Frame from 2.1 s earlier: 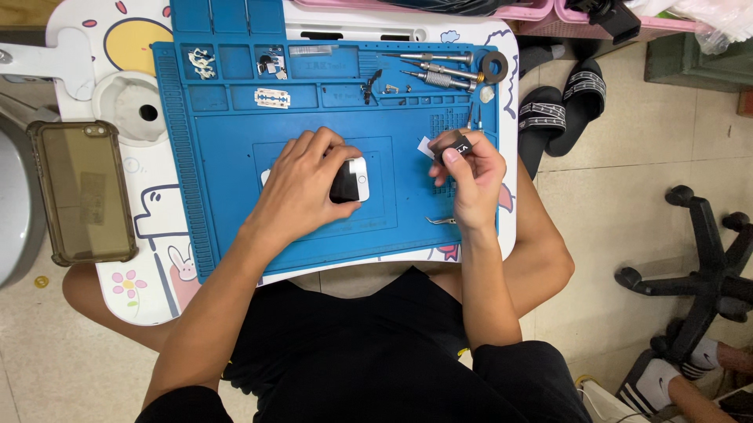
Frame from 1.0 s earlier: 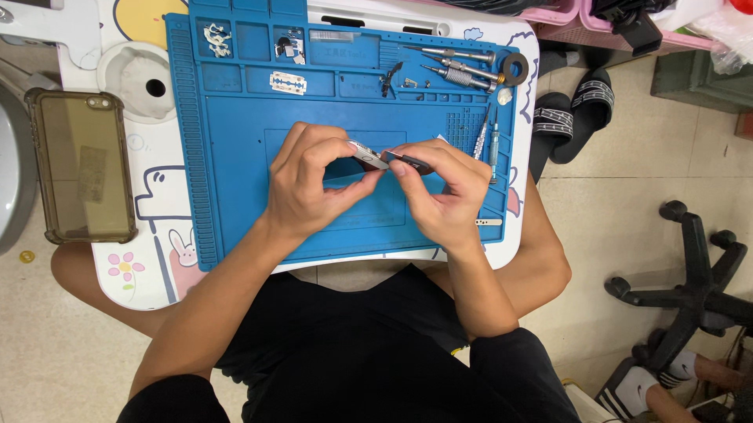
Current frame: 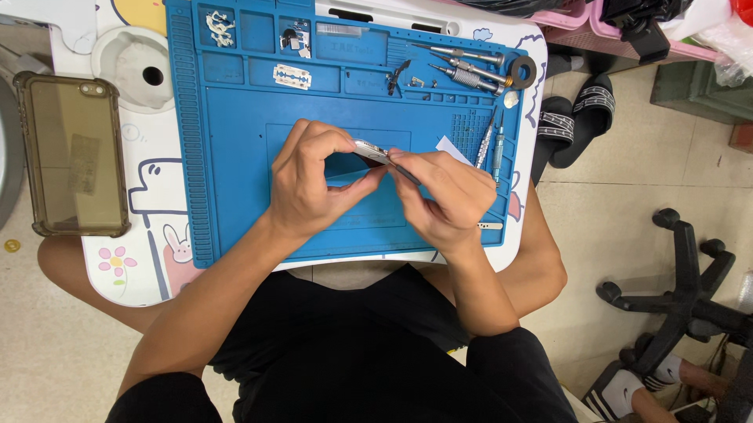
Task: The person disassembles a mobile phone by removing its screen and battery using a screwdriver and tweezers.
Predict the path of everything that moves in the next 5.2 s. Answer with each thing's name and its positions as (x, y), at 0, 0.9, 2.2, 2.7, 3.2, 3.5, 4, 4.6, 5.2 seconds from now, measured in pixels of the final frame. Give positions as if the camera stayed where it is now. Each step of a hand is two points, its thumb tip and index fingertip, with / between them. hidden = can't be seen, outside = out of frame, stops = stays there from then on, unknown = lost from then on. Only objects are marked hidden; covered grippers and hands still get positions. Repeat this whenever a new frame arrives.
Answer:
white smartphone: (358, 157) (361, 170) (365, 156) (359, 152) (355, 151) (355, 153) (343, 146) (340, 147) (346, 147)
black pry tool with metal blade: (402, 170) (412, 159) (409, 171) (406, 163) (412, 151) (409, 152) (406, 154) (403, 161) (404, 160)
left hand: (385, 158)/(352, 147) (387, 172)/(357, 163) (386, 157)/(364, 149) (379, 152)/(352, 145) (371, 153)/(365, 149) (372, 159)/(367, 158) (369, 154)/(348, 153) (364, 147)/(346, 150) (366, 148)/(349, 150)
right hand: (396, 161)/(387, 162) (396, 161)/(393, 163) (396, 159)/(394, 161) (395, 157)/(400, 160) (398, 149)/(396, 149) (395, 151)/(392, 149) (391, 153)/(386, 150) (391, 156)/(391, 152) (393, 155)/(392, 151)

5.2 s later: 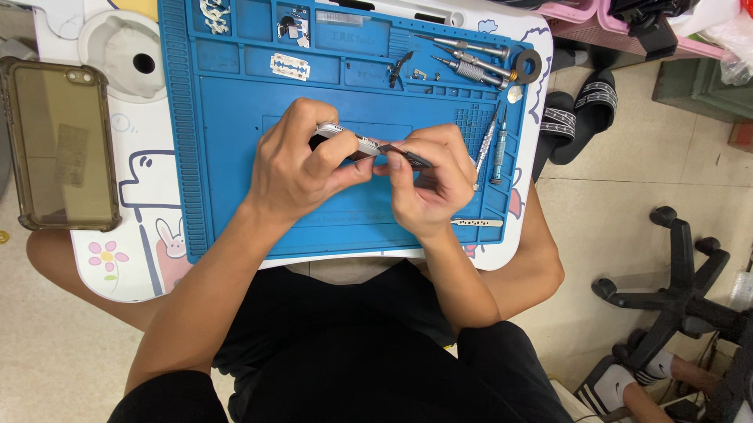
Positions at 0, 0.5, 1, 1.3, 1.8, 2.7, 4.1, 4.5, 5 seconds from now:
white smartphone: (347, 141) (350, 144) (349, 143) (348, 147) (354, 148) (349, 143) (343, 153) (333, 154) (331, 152)
black pry tool with metal blade: (407, 155) (404, 166) (399, 148) (393, 152) (396, 143) (388, 140) (384, 159) (378, 162) (372, 175)
left hand: (367, 142)/(350, 144) (367, 140)/(352, 144) (369, 139)/(350, 145) (373, 141)/(342, 140) (372, 143)/(348, 141) (366, 140)/(341, 129) (365, 172)/(341, 162) (349, 162)/(338, 150) (369, 164)/(348, 150)
right hand: (396, 150)/(395, 146) (391, 154)/(389, 152) (387, 143)/(381, 147) (384, 144)/(375, 151) (392, 141)/(388, 148) (373, 146)/(389, 128) (377, 150)/(367, 164) (369, 159)/(364, 171) (364, 166)/(376, 177)

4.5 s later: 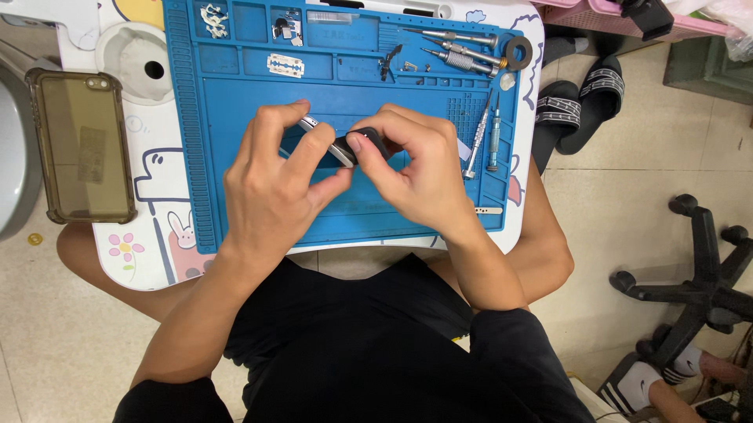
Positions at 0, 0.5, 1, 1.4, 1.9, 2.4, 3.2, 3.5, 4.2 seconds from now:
white smartphone: (324, 139) (321, 136) (325, 154) (329, 146) (313, 140) (279, 141) (281, 142) (270, 145) (247, 139)
black pry tool with metal blade: (362, 141) (356, 153) (353, 145) (372, 154) (360, 152) (335, 152) (327, 156) (318, 162) (305, 164)
left hand: (340, 147)/(327, 133) (358, 147)/(336, 133) (332, 157)/(316, 153) (340, 156)/(331, 137) (346, 159)/(306, 127) (284, 143)/(259, 135) (308, 148)/(259, 139) (294, 144)/(245, 142) (264, 145)/(213, 135)
right hand: (353, 138)/(350, 151) (347, 144)/(361, 155) (339, 138)/(340, 154) (364, 147)/(359, 159) (347, 148)/(343, 146) (325, 156)/(322, 143) (324, 154)/(317, 151) (313, 162)/(306, 157) (299, 165)/(297, 158)

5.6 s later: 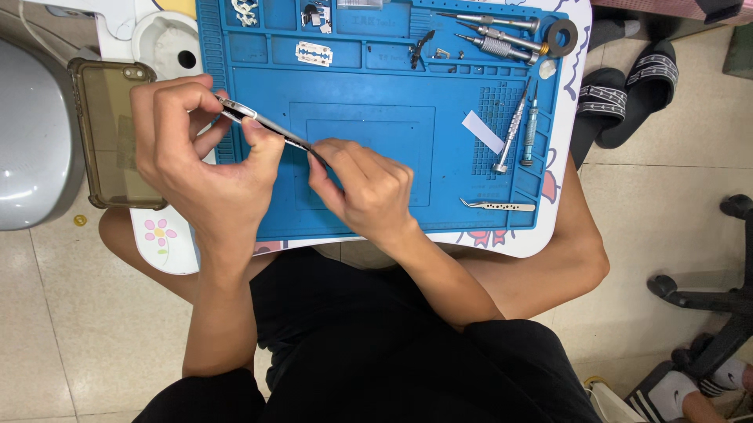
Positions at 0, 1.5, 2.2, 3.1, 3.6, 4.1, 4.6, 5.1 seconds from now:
white smartphone: (264, 122) (270, 117) (326, 141) (357, 163) (361, 162) (366, 169) (379, 180) (376, 178)
black pry tool with metal blade: (320, 159) (331, 149) (419, 175) (434, 151) (425, 140) (433, 157) (436, 165) (435, 156)
left hand: (251, 125)/(221, 113) (251, 121)/(228, 103) (349, 148)/(302, 108) (414, 176)/(395, 142) (416, 174)/(404, 141) (369, 179)/(372, 128) (372, 181)/(384, 155) (370, 178)/(383, 150)
right hand: (316, 152)/(316, 152) (319, 148)/(315, 143) (414, 170)/(410, 168) (428, 150)/(422, 158) (420, 143)/(415, 154) (428, 158)/(427, 160) (432, 165)/(421, 168) (424, 161)/(423, 172)

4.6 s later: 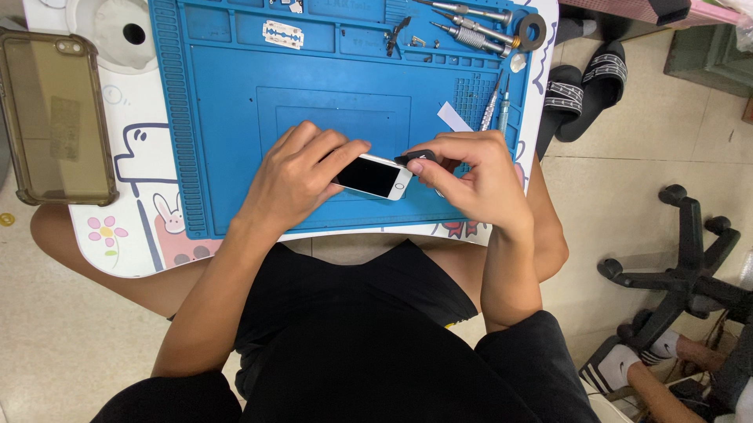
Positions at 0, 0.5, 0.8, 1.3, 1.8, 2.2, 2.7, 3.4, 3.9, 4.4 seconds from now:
white smartphone: (355, 173) (352, 171) (353, 169) (354, 171) (343, 158) stops
black pry tool with metal blade: (415, 157) (413, 148) (416, 145) (414, 149) (438, 121) (431, 111) stops
small white card strip with printed reverse: (455, 119) (455, 119) (455, 119) (455, 119) (455, 119) (455, 119) (455, 119) (455, 118) (456, 113) (411, 46)
left hand: (348, 174)/(361, 147) (346, 170)/(361, 141) (342, 169)/(359, 139) (348, 171)/(359, 142) (345, 169)/(355, 129) (352, 176)/(358, 127) (356, 183)/(358, 130) (351, 186)/(350, 134) (353, 190)/(352, 134) (358, 187)/(359, 132)
right hand: (413, 157)/(403, 160) (404, 153)/(403, 164) (406, 148)/(401, 159) (404, 145)/(400, 159) (433, 117)/(421, 126) (425, 112)/(434, 90) (459, 131)/(467, 119) (464, 132)/(466, 116) (468, 130)/(468, 118) (427, 55)/(440, 60)

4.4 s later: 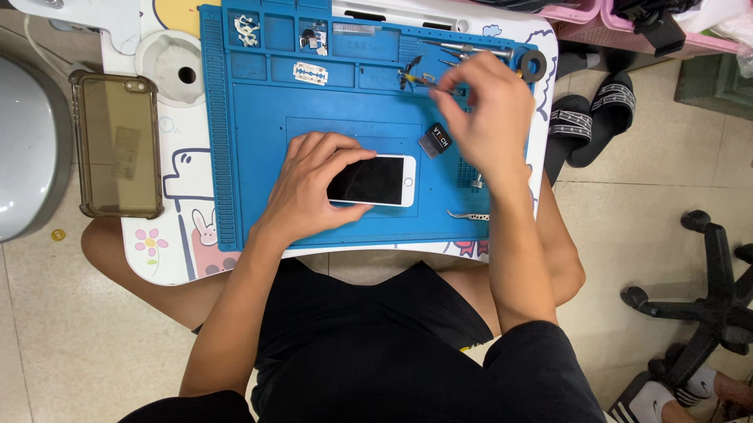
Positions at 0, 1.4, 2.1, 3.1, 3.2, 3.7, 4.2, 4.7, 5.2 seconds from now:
small white card strip with printed reverse: (421, 81) (374, 49) hidden hidden hidden hidden hidden hidden hidden
curved metal tweezers: (476, 216) (476, 216) (476, 216) (465, 182) (428, 161) (417, 159) (405, 140) (374, 124) (388, 158)
left hand: (374, 205)/(375, 155) (301, 141)/(303, 142) (342, 93)/(341, 87) (365, 128)/(352, 63) (363, 129)/(349, 67) (364, 129)/(351, 63) (363, 121)/(354, 59) (360, 121)/(350, 57) (360, 120)/(348, 65)
right hand: (435, 89)/(447, 93) (377, 201)/(389, 170) (343, 218)/(377, 183) (469, 195)/(467, 188) (448, 178)/(432, 159) (416, 168)/(419, 160) (420, 151)/(415, 150) (384, 144)/(380, 140) (393, 169)/(398, 162)

